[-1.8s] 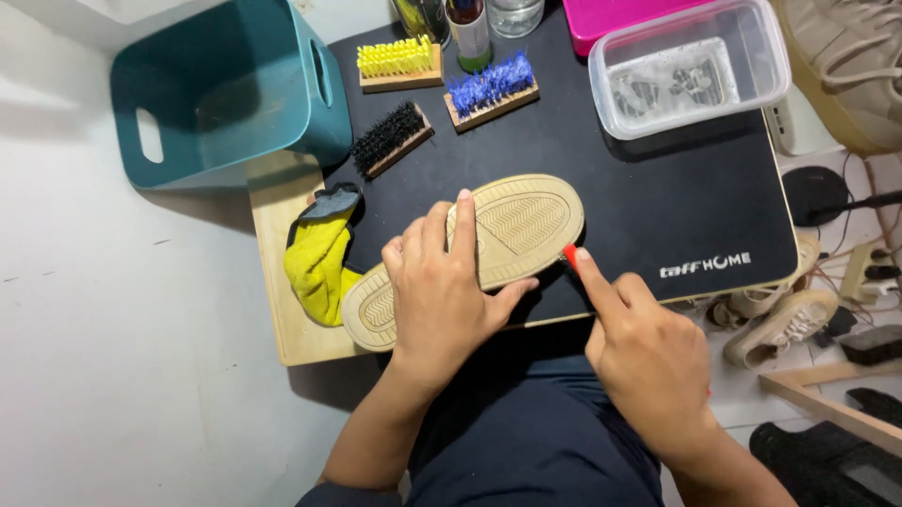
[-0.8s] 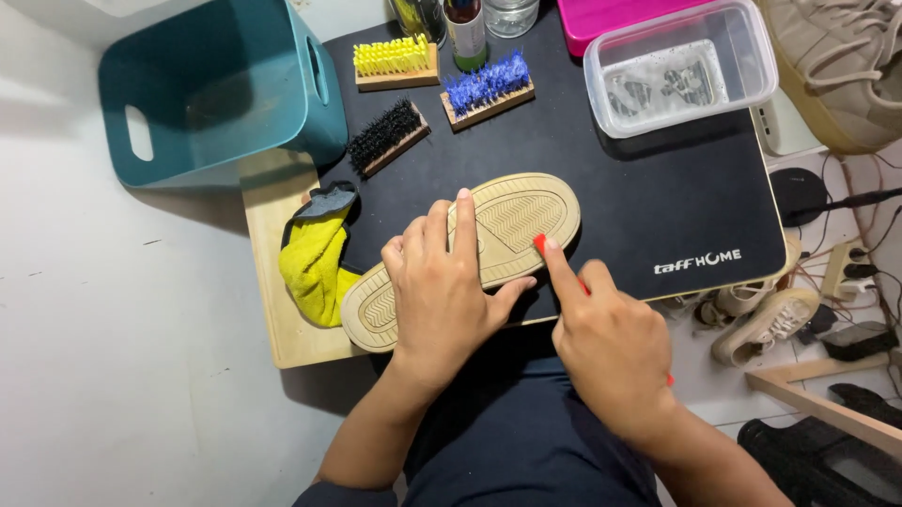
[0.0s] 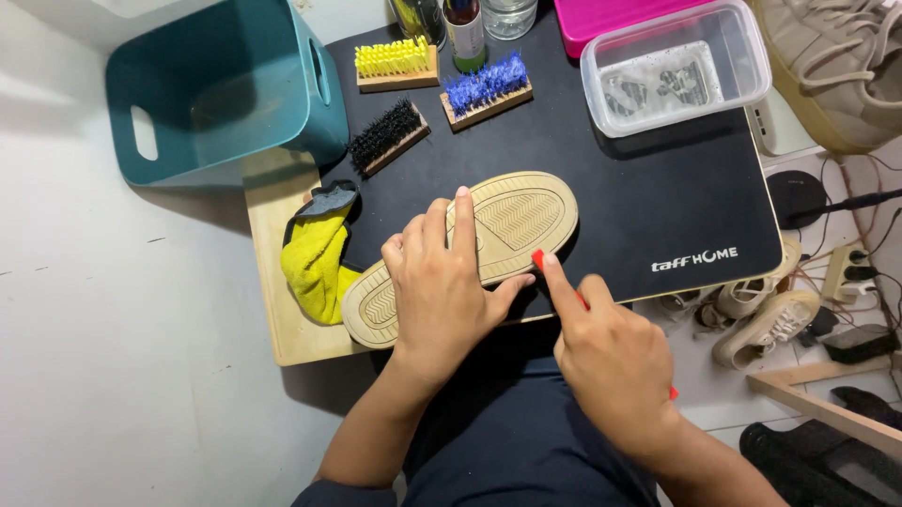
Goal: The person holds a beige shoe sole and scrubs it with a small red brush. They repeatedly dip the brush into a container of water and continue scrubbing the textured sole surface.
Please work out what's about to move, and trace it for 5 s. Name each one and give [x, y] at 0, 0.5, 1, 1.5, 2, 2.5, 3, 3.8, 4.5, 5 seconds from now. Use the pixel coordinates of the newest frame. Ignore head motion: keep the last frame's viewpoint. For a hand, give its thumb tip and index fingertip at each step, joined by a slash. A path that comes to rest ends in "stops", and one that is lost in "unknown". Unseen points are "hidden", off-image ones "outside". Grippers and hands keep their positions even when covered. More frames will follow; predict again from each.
beige shoe with tan rubber sole: [462, 258] [457, 251] [464, 242] [467, 226] [469, 228] [463, 244] [462, 253] [465, 256] [464, 249] [463, 241]
small red brush: [540, 259] [587, 263] [667, 64] [650, 80] [570, 191] [541, 215] [561, 249] [542, 251] [534, 269] [513, 246]
left hand: [532, 278]/[463, 194] [531, 274]/[457, 187] [465, 289]/[407, 214] [464, 277]/[408, 202] [483, 272]/[421, 214] [480, 285]/[420, 225] [480, 293]/[418, 229] [481, 294]/[421, 229] [480, 291]/[418, 227] [479, 287]/[418, 225]
right hand: [583, 321]/[547, 258] [628, 313]/[593, 257] [727, 86]/[669, 61] [719, 100]/[658, 77] [641, 233]/[579, 194] [592, 271]/[549, 222] [607, 312]/[576, 260] [589, 311]/[552, 253] [581, 335]/[550, 276] [565, 297]/[518, 246]

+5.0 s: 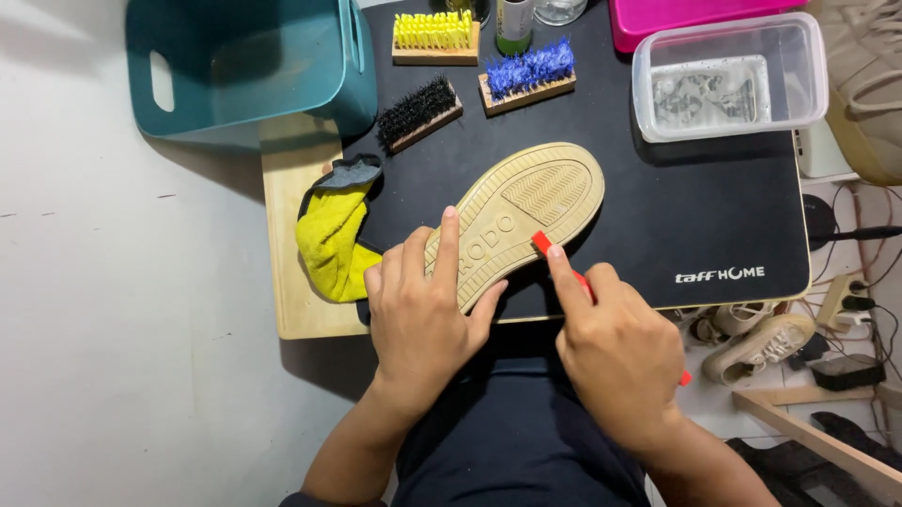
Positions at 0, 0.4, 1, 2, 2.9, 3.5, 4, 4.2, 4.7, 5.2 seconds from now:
beige shoe with tan rubber sole: [495, 235] [489, 233] [489, 242] [488, 243] [486, 241] [481, 235] [479, 225] [487, 232] [484, 234] [474, 249]
small red brush: [544, 245] [525, 243] [522, 271] [498, 239] [524, 266] [580, 260] [626, 217] [632, 219] [632, 220] [631, 228]
left hand: [505, 283]/[451, 213] [500, 281]/[445, 211] [500, 286]/[445, 212] [498, 285]/[443, 212] [498, 284]/[443, 213] [493, 285]/[439, 208] [457, 319]/[385, 231] [468, 322]/[400, 257] [479, 320]/[395, 272] [476, 323]/[399, 300]
right hand: [592, 304]/[550, 246] [573, 297]/[535, 244] [570, 332]/[534, 274] [542, 285]/[507, 239] [566, 322]/[539, 271] [638, 312]/[591, 261] [667, 241]/[638, 217] [662, 237]/[642, 218] [657, 233]/[644, 216] [653, 253]/[643, 230]

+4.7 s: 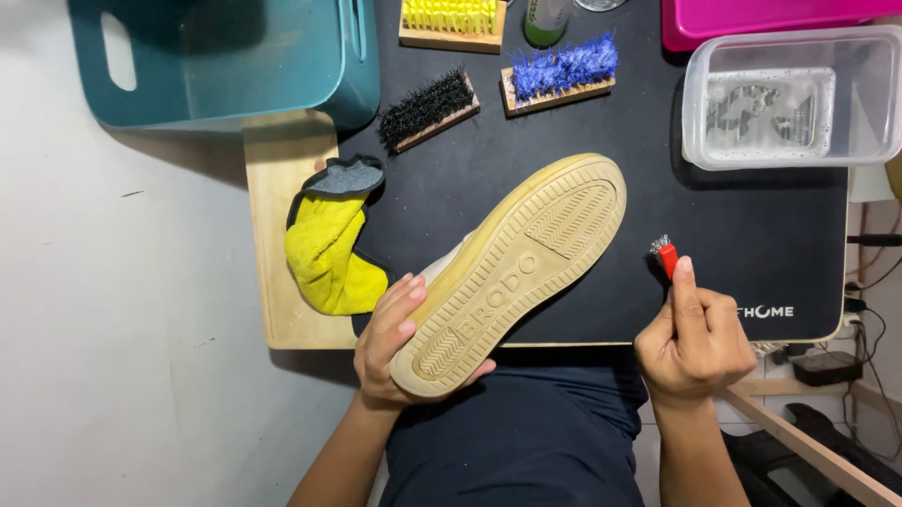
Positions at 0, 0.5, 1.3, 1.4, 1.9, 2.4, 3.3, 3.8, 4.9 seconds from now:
beige shoe with tan rubber sole: [509, 277] [500, 306] [473, 234] [472, 222] [475, 197] [483, 213] [498, 256] [513, 234] [519, 214]
small red brush: [669, 259] [672, 275] [647, 245] [651, 241] [667, 249] [672, 252] [669, 271] [678, 250] [826, 52]
left hand: [496, 367]/[408, 325] [496, 383]/[412, 360] [456, 340]/[395, 251] [449, 339]/[395, 238] [446, 309]/[392, 216] [456, 328]/[399, 227] [476, 364]/[422, 268] [492, 335]/[434, 250] [493, 323]/[430, 222]
right hand: [695, 275]/[686, 260] [693, 305]/[685, 280] [664, 267]/[660, 243] [679, 270]/[665, 237] [695, 273]/[682, 241] [695, 282]/[688, 249] [687, 299]/[686, 270] [699, 283]/[698, 247] [864, 107]/[840, 72]

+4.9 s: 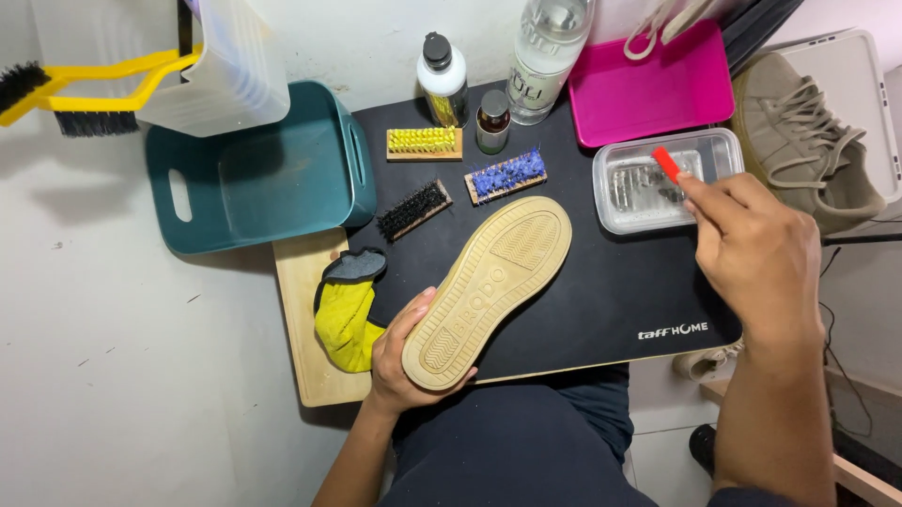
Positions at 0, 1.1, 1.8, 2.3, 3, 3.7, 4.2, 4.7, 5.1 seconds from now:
small red brush: [669, 166] [560, 281] [516, 300] [535, 309] [522, 299] [506, 300] [511, 317] [511, 329] [497, 330]
left hand: [478, 371]/[424, 306] [487, 366]/[407, 322] [475, 366]/[416, 321] [471, 360]/[411, 317] [476, 365]/[417, 321] [474, 364]/[415, 320] [480, 373]/[422, 328] stops
right hand: [700, 199]/[680, 179] [595, 319]/[571, 295] [559, 349]/[523, 314] [579, 359]/[541, 321] [564, 347]/[531, 312] [553, 350]/[513, 310] [560, 370]/[522, 331] [568, 380]/[524, 339] [555, 380]/[511, 338]

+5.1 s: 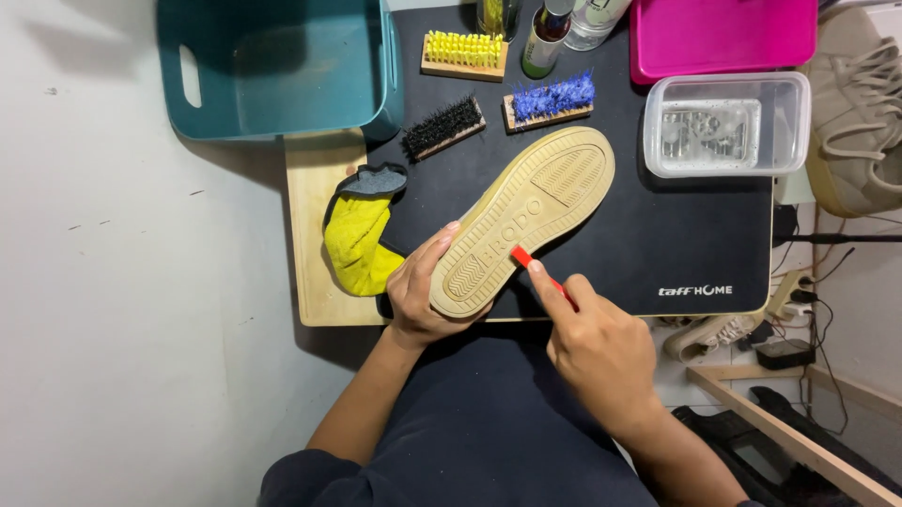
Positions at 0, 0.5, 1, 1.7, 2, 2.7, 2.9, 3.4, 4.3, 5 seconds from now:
small red brush: [523, 256] [499, 257] [496, 256] [518, 270] [513, 272] [706, 129] [688, 133] [605, 212] [518, 251] [517, 249]
right hand: [577, 314]/[537, 265] [550, 307]/[512, 262] [542, 311]/[505, 264] [571, 328]/[532, 275] [560, 320]/[527, 278] [750, 157]/[723, 128] [748, 158]/[711, 136] [632, 208]/[629, 212] [525, 232]/[549, 229] [524, 233]/[549, 233]

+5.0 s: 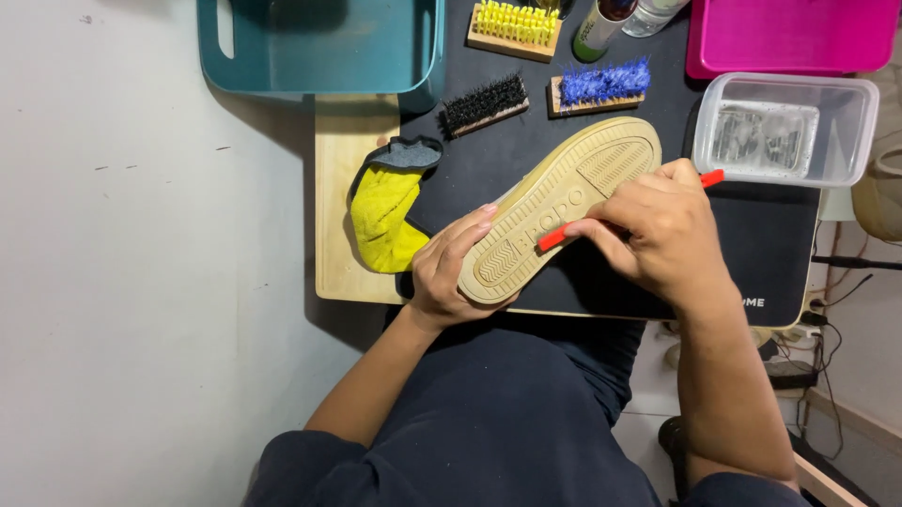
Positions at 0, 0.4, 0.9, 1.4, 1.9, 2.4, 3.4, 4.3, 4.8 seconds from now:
small red brush: [555, 238] [532, 260] [568, 229] [580, 224] [568, 230] [586, 217] [613, 199] [576, 225] [621, 199]
right hand: [566, 221]/[592, 224] [544, 240]/[563, 240] [577, 210]/[609, 214] [589, 214]/[621, 209] [583, 209]/[605, 213] [596, 198]/[635, 207] [633, 182]/[658, 191] [592, 214]/[616, 219] [639, 187]/[668, 202]

